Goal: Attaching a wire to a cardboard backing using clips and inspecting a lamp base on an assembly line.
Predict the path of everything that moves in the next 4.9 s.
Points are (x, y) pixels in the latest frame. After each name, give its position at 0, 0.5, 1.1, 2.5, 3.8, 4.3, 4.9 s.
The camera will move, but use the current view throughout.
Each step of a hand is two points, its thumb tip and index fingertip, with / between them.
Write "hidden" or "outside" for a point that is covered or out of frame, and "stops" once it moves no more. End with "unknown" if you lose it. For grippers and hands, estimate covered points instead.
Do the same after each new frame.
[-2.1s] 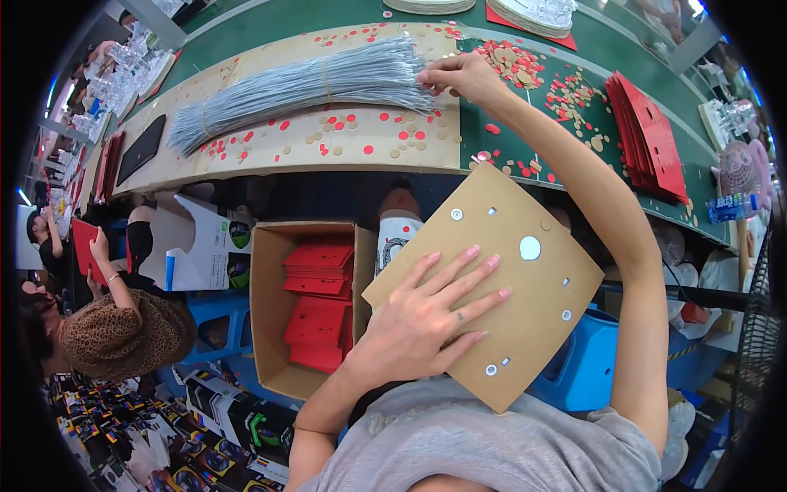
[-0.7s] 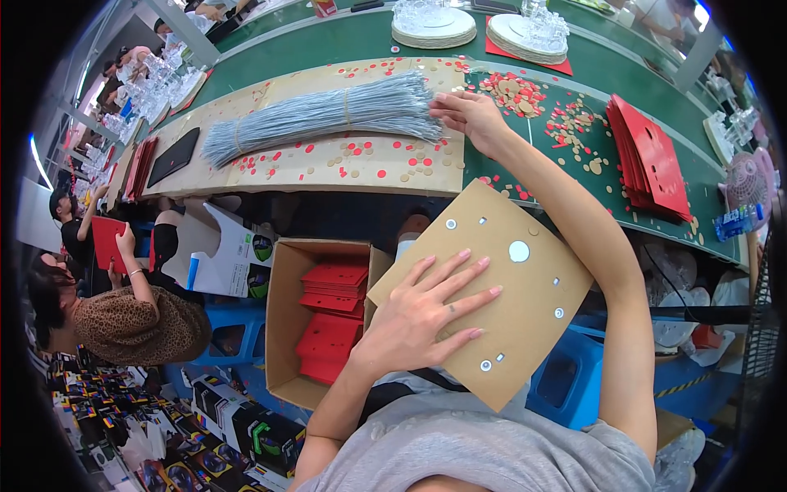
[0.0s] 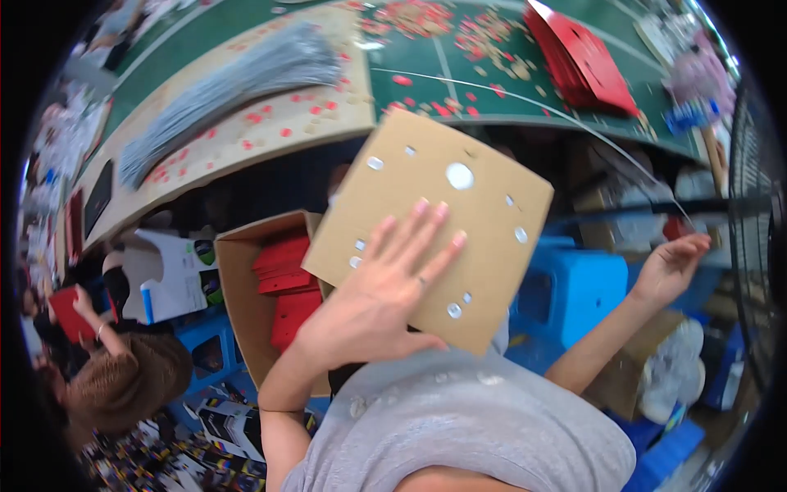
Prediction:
square cardboard backing, brown with a red face: (428, 229) (455, 232) (443, 230) (439, 221) (440, 219) (432, 220) (435, 226)
thin silver tie wire: (559, 113) (589, 176) (619, 300) (607, 250) (598, 247) (583, 239) (556, 248)
left hand: (435, 348)/(466, 233) (475, 319)/(494, 244) (466, 322)/(495, 268) (455, 318)/(484, 267) (473, 283)/(473, 266) (472, 282)/(476, 262) (414, 289)/(413, 277)
right hand: (698, 250)/(702, 238) (674, 323)/(685, 308) (535, 288)/(523, 261) (531, 287)/(511, 255) (486, 313)/(503, 235) (477, 313)/(494, 234) (489, 311)/(496, 229)

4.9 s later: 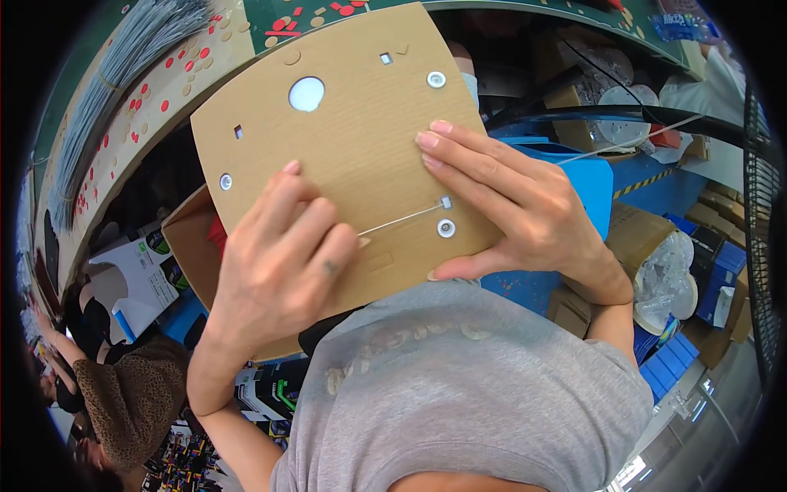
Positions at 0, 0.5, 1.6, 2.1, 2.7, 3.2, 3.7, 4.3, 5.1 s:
square cardboard backing, brown with a red face: (347, 166) (355, 167) (349, 156) (349, 154) (352, 150) (351, 158) (370, 161) (370, 156) (362, 152)
thin silver tie wire: (529, 173) (492, 181) (504, 170) (512, 174) (504, 177) (504, 165) (463, 199) (468, 193) (468, 168)
left hand: (339, 253)/(329, 244) (321, 245)/(297, 226) (377, 281)/(330, 240) (372, 285)/(324, 240) (375, 284)/(325, 241) (380, 304)/(275, 245) (336, 256)/(313, 247) (328, 246)/(304, 239) (317, 244)/(290, 247)
right hand: (445, 262)/(435, 155) (405, 228)/(359, 208) (418, 248)/(338, 218) (423, 238)/(350, 212) (425, 239)/(340, 217) (425, 241)/(365, 216) (405, 240)/(376, 217) (394, 302)/(361, 230) (416, 276)/(383, 209)

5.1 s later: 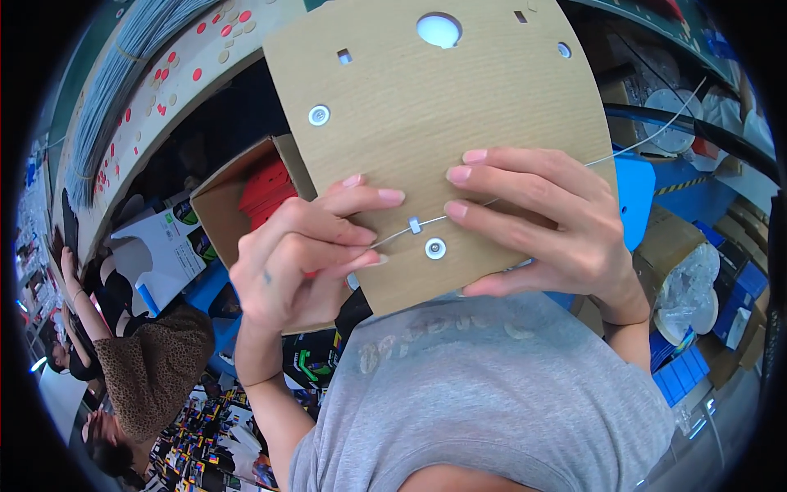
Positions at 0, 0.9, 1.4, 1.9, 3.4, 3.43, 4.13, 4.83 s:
square cardboard backing, brown with a red face: (440, 141) (479, 128) (445, 139) (436, 149) (443, 155) (443, 155) (438, 180) (452, 165)
thin silver tie wire: (553, 176) (615, 167) (621, 150) (627, 187) (620, 198) (619, 198) (614, 99) (558, 85)
left hand: (384, 238)/(356, 242) (436, 278)/(436, 181) (441, 247)/(474, 174) (464, 221)/(481, 115) (459, 223)/(485, 104) (459, 222)/(484, 103) (455, 121)/(455, 95) (391, 155)/(364, 144)
right hand: (481, 276)/(460, 207) (699, 118)/(669, 75) unknown

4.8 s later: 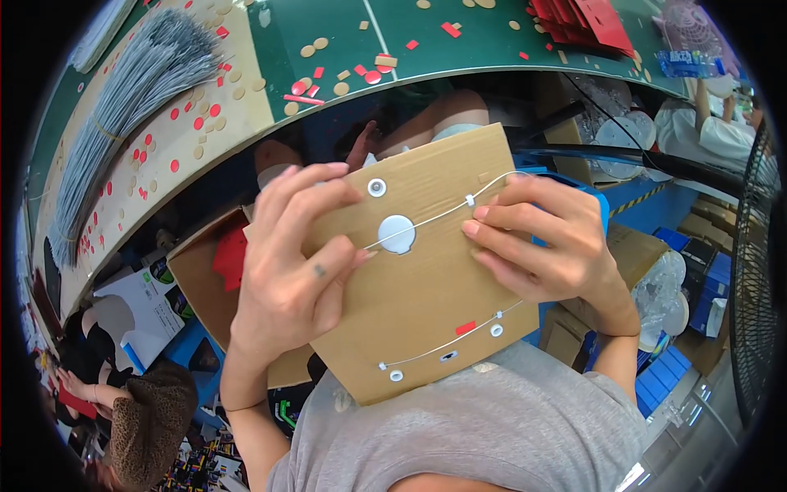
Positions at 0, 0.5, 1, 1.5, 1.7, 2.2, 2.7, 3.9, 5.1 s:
square cardboard backing, brown with a red face: (406, 264) (385, 273) (389, 275) (386, 279) (390, 273) (389, 274) (398, 273) (415, 259) (413, 246)
thin silver tie wire: (498, 181) (518, 185) (509, 183) (512, 187) (519, 182) (508, 304) (510, 307) (491, 198) (492, 188)
left hand: (356, 258)/(333, 254) (310, 258)/(243, 171) (319, 268)/(259, 173) (329, 266)/(269, 169) (324, 261)/(260, 164) (329, 263)/(271, 166) (335, 267)/(274, 160) (306, 256)/(308, 250) (267, 224)/(270, 216)
right hand: (490, 244)/(465, 219) (421, 253)/(364, 242) (421, 270)/(346, 240) (444, 262)/(364, 233) (440, 258)/(364, 228) (442, 252)/(371, 232) (438, 258)/(370, 236) (497, 237)/(506, 190) (488, 242)/(501, 206)

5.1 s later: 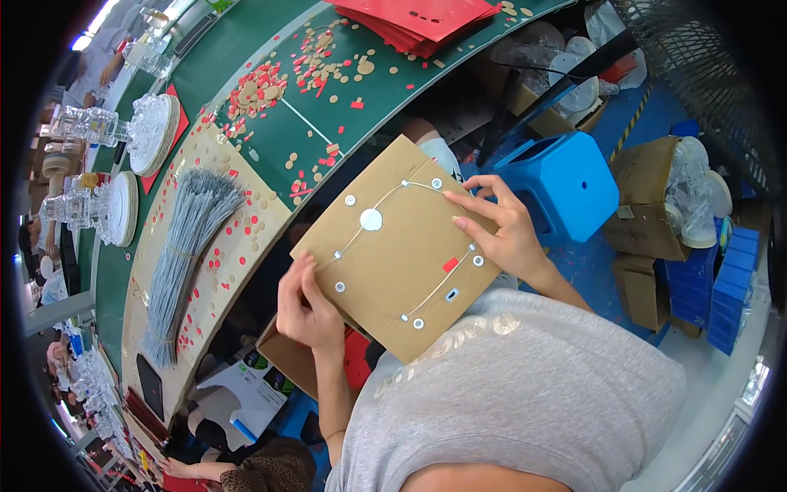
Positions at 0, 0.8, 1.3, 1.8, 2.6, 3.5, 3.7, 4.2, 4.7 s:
square cardboard backing, brown with a red face: (400, 248) (393, 250) (398, 249) (403, 258) (403, 277) (399, 271) (401, 269) (404, 267) (406, 261)
thin silver tie wire: (430, 187) (419, 191) (429, 193) (444, 282) (441, 313) (444, 308) (444, 307) (449, 301) (450, 297)
left hand: (308, 269)/(309, 266) (302, 263)/(323, 265) (311, 253)/(330, 271) (344, 297)/(352, 287) (343, 266)/(333, 261) (352, 250)/(349, 244) (352, 248)/(349, 245) (358, 248)/(346, 241) (371, 247)/(352, 237)
right hand: (458, 223)/(449, 195) (453, 231)/(437, 202) (461, 243)/(444, 205) (404, 232)/(354, 191) (375, 219)/(344, 220) (372, 231)/(359, 228) (370, 229)/(360, 227) (368, 225)/(362, 218) (361, 219)/(359, 215)

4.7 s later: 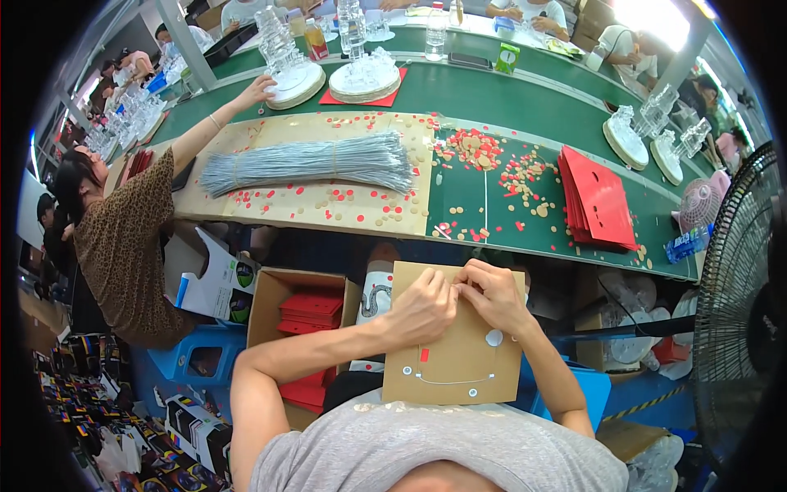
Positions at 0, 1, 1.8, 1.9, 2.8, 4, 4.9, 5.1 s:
square cardboard backing, brown with a red face: (455, 335) (454, 336) (458, 340) (459, 340) (460, 323) (497, 99) (483, 104) (483, 104)
thin silver tie wire: (455, 383) (452, 380) (456, 380) (458, 380) (465, 323) hidden hidden hidden
round white lamp base with clear tower: hidden hidden hidden hidden hidden (518, 80) (488, 77) (488, 77)
round white lamp base with clear tower: (631, 133) (631, 133) (631, 133) (631, 133) (631, 133) (631, 133) (629, 126) (602, 131)
left hand: (445, 305)/(442, 287) (430, 295)/(452, 284) (434, 308)/(454, 289) (438, 307)/(455, 289) (387, 242)/(400, 231) (411, 224)/(419, 212) (397, 229)/(403, 222) (391, 234)/(394, 226)
right hand: (460, 284)/(462, 281) (452, 299)/(462, 290) (460, 294)/(481, 266) (460, 294)/(480, 265) (486, 335)/(494, 322) (510, 75)/(514, 77) (644, 112)/(659, 126) (633, 114)/(658, 133)

